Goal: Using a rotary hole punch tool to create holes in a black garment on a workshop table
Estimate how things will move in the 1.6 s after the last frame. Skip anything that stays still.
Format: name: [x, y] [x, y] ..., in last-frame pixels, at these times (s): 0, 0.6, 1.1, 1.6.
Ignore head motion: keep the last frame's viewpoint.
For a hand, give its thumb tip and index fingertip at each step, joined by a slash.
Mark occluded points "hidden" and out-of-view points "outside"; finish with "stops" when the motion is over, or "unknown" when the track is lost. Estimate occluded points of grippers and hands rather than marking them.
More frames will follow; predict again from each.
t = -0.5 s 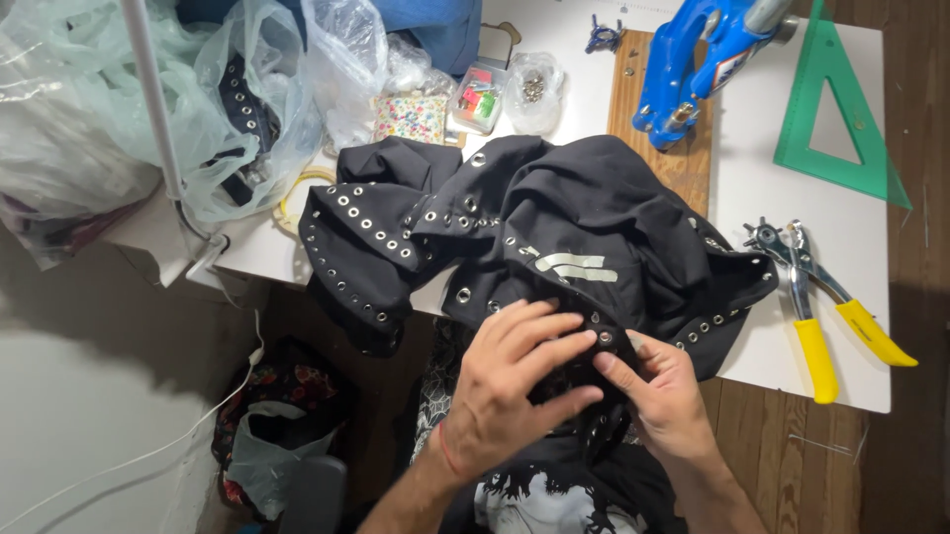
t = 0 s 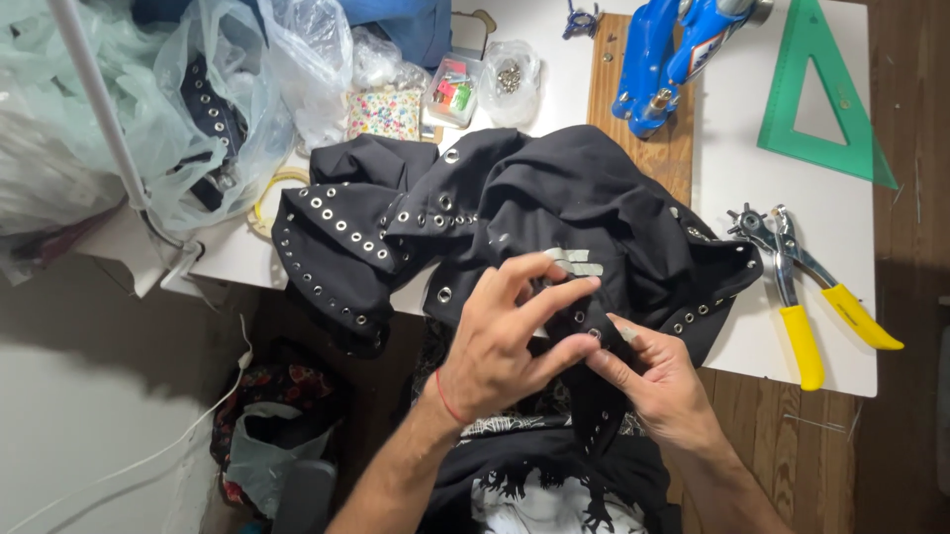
black garment with metal eyelets: [542, 252] [542, 252] [546, 250] [523, 230]
left hand: [593, 344]/[586, 288] [573, 367]/[561, 339] [579, 404]/[568, 387] [581, 306]/[552, 311]
right hand: [588, 353]/[575, 340] [587, 356]/[572, 335] [594, 405]/[598, 386] [567, 111]/[556, 118]

